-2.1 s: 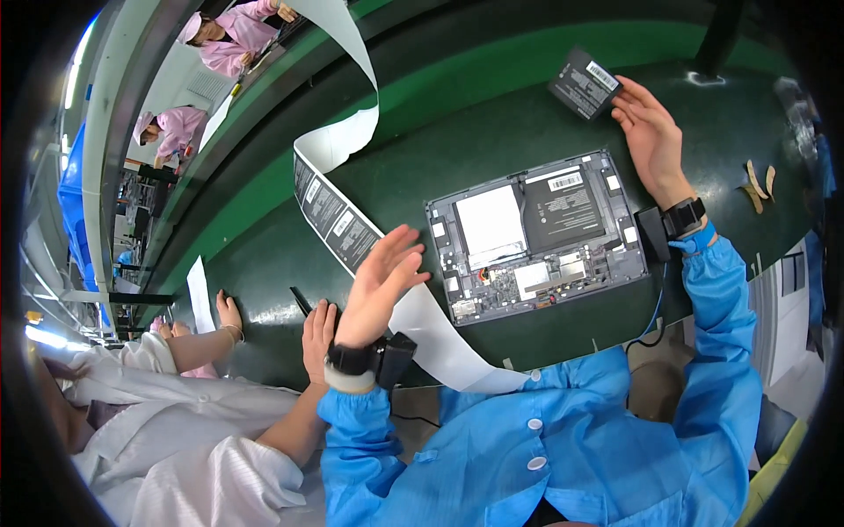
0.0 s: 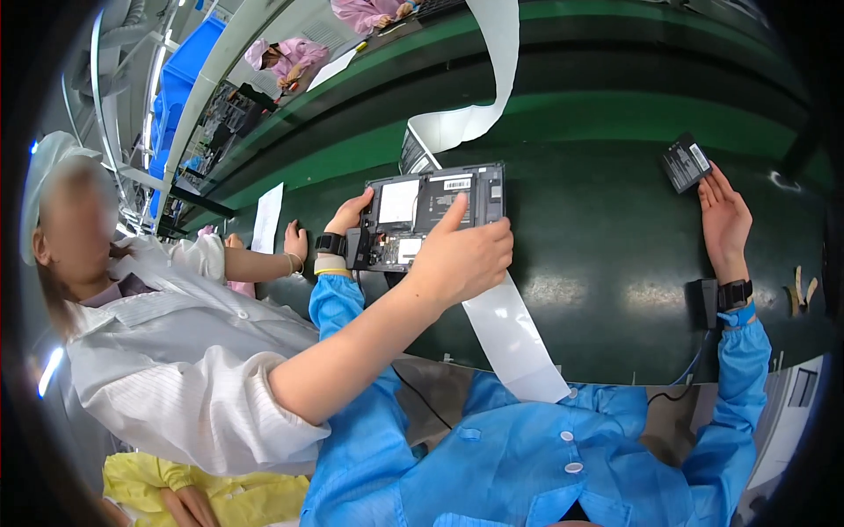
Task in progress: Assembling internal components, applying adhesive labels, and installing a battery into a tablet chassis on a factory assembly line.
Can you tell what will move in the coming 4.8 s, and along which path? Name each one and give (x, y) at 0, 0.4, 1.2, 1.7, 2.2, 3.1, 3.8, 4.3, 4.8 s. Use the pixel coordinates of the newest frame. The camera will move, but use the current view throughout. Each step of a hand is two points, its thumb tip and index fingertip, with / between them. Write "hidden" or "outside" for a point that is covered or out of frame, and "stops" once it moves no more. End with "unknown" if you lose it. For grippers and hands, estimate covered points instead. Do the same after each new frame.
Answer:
black battery label with barcode: (686, 162) (688, 162) (692, 163) (707, 174) (721, 184) (717, 197) (725, 218) (703, 215) (712, 220)
tablet chassis with battery installed: (433, 217) (431, 230) (328, 177) (331, 205) (289, 236) stops
left hand: (453, 191)/(500, 201) (478, 221)/(495, 233) (339, 197)/(368, 195) (349, 503)/(357, 499) (320, 261)/(327, 259) (504, 221)/(510, 227) stops

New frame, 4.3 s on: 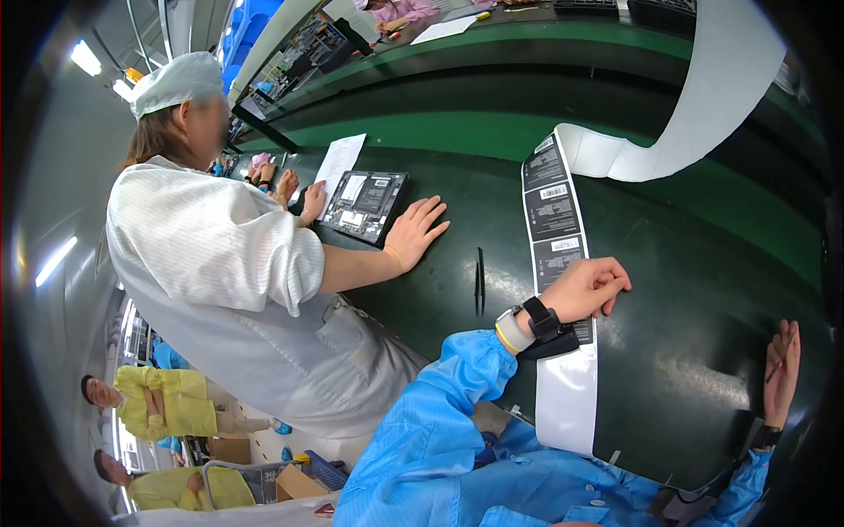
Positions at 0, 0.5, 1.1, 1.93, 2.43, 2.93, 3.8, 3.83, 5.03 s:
black battery label with barcode: (778, 345) (778, 345) (776, 343) (775, 339) (774, 338) (774, 337) (757, 333) (757, 332) (757, 344)
left hand: (621, 282)/(624, 290) (621, 282)/(623, 289) (622, 283)/(623, 289) (620, 282)/(622, 289) (619, 282)/(621, 288) (619, 282)/(620, 288) (598, 268)/(602, 272) (597, 267)/(601, 272) (594, 271)/(597, 279)
right hand: (792, 349)/(790, 316) (792, 340)/(790, 317) (792, 340)/(791, 317) (790, 338)/(787, 317) (789, 337)/(787, 317) (789, 334)/(787, 315) (782, 321)/(775, 319) stops

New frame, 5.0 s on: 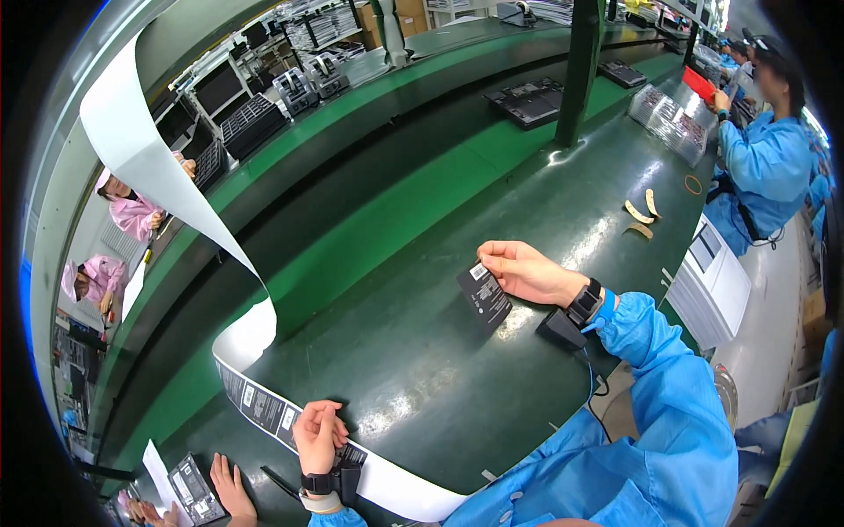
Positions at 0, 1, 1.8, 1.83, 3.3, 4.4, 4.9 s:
black battery label with barcode: (484, 295) (474, 298) (484, 285) (494, 280) (569, 229) (567, 215) (560, 215)
left hand: (329, 407)/(338, 407) (323, 404)/(330, 404) (405, 329)/(412, 329) (416, 304)/(423, 304) (453, 10)/(459, 40) (526, 272)/(508, 248) (468, 126)/(461, 134)
right hand: (487, 257)/(479, 260) (480, 259)/(473, 263) (488, 239)/(483, 242) (492, 233)/(487, 238) (536, 189)/(528, 201) (555, 171)/(544, 179) (549, 168)/(535, 178)

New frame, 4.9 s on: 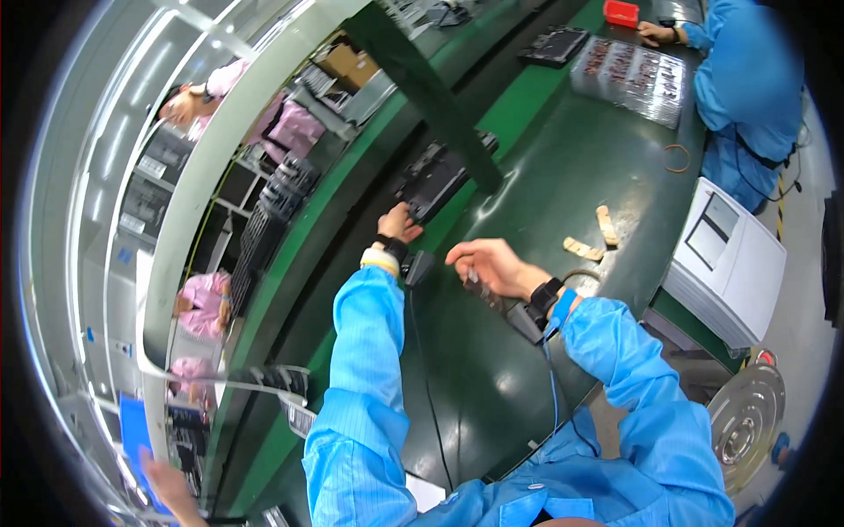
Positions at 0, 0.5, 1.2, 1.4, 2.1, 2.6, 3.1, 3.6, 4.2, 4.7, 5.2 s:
black battery label with barcode: (483, 290) (478, 296) (478, 299) (479, 298) (443, 345) (452, 417) (477, 422) (495, 433) (457, 408) (418, 409) (430, 404)
tablet chassis with empty battery bay: (439, 175) (451, 163) (489, 119) (485, 124) (414, 213) (460, 264) (481, 280) (469, 300) stops
left hand: (405, 203)/(407, 208) (421, 191)/(418, 198) (445, 151)/(452, 151) (440, 151)/(447, 151) (367, 246)/(375, 243) (402, 309)/(412, 300) (426, 315)/(441, 303) (426, 341)/(434, 330) (414, 402)/(408, 378) (400, 404)/(410, 399) (408, 402)/(424, 394)
right hand: (460, 245)/(448, 262) (461, 246)/(450, 262) (463, 247)/(452, 263) (464, 247)/(452, 263) (436, 316)/(430, 317) (437, 395)/(434, 392) (453, 402)/(455, 401) (475, 420)/(473, 416) (449, 368)/(443, 361) (426, 382)/(422, 369) (441, 379)/(432, 366)

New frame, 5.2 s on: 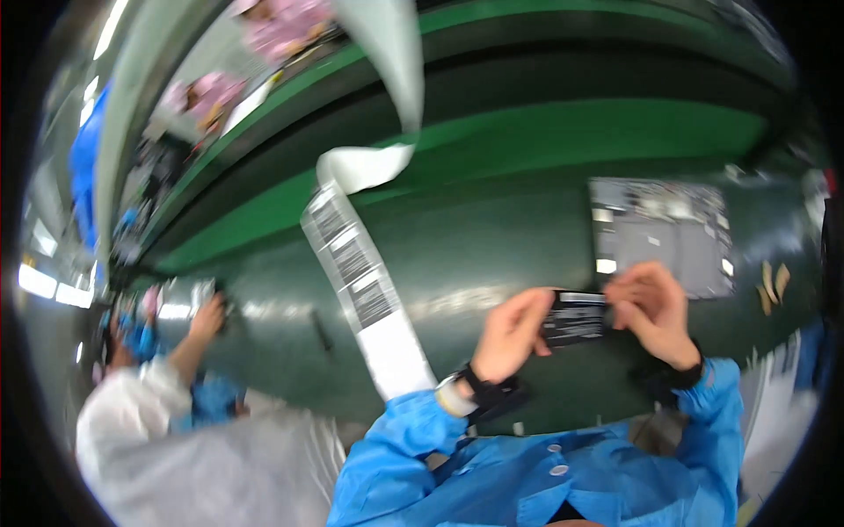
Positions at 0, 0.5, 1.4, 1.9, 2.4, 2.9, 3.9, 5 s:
black battery label with barcode: (574, 319) (574, 319) (482, 313) (457, 315) (461, 319) (462, 321) (460, 313) (457, 325)
left hand: (544, 295)/(558, 295) (524, 294)/(534, 310) (457, 293)/(465, 278) (434, 304)/(443, 281) (437, 307)/(448, 287) (443, 311)/(452, 286) (428, 313)/(439, 292) (438, 311)/(442, 286)
right hand: (620, 304)/(623, 280) (625, 309)/(623, 277) (584, 312)/(585, 310) (575, 307)/(580, 294) (579, 306)/(580, 284) (610, 284)/(622, 254) (659, 258)/(675, 233) (664, 263)/(673, 253)

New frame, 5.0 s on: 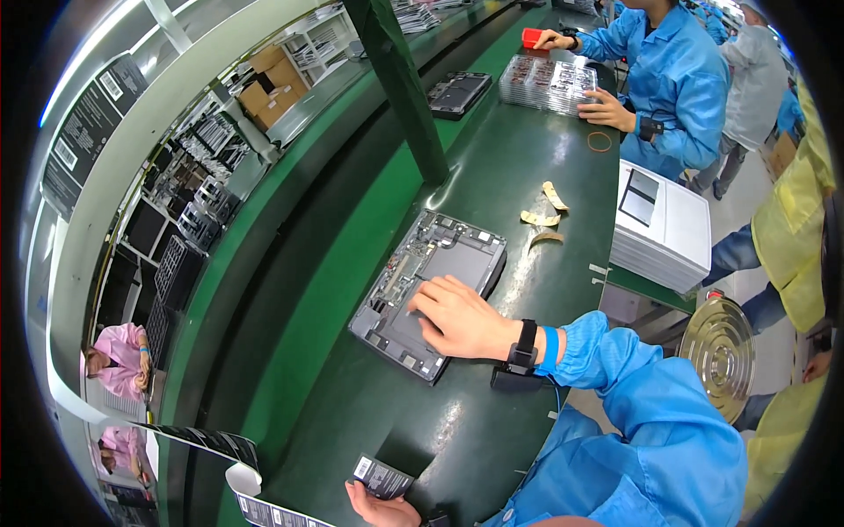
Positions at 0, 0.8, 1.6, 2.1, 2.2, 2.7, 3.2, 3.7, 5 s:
black battery label with barcode: (382, 478) (385, 479) (369, 479) (376, 482) (383, 482) (380, 471) (368, 522) (364, 525) outside
left hand: (359, 483)/(351, 467) (356, 489)/(349, 476) (349, 485)/(345, 470) (354, 488)/(351, 472) (349, 494)/(346, 479) (372, 488)/(359, 468) outside/(355, 515) outside outside
right hand: (429, 321)/(425, 310) (429, 320)/(426, 313) (426, 323)/(426, 314) (429, 327)/(428, 318) (424, 327)/(422, 320) (370, 434)/(364, 435) (345, 501)/(339, 502) (336, 503)/(336, 501) outside

